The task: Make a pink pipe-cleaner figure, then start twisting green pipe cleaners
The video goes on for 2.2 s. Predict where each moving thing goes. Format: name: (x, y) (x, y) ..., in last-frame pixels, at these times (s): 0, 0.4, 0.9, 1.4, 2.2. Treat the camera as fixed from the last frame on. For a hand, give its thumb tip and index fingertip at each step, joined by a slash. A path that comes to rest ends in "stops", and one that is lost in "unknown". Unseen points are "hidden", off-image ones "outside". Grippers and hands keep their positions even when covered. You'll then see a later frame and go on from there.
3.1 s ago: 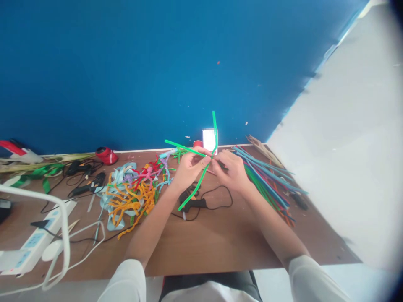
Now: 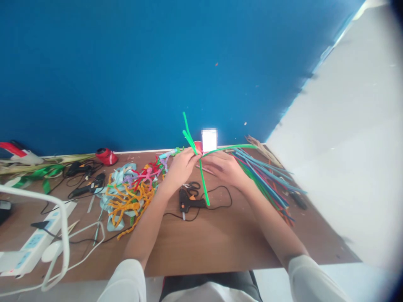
green pipe cleaners: (200, 157) (202, 158) (207, 150) (208, 149) (217, 159)
left hand: (201, 154)/(204, 158) (203, 157)/(205, 159) (208, 158)/(209, 154) (205, 163)/(209, 165) (208, 173)/(218, 171)
right hand: (205, 167)/(199, 162) (205, 165)/(203, 164) (204, 162)/(206, 158) (207, 158)/(210, 146) (200, 166)/(195, 155)

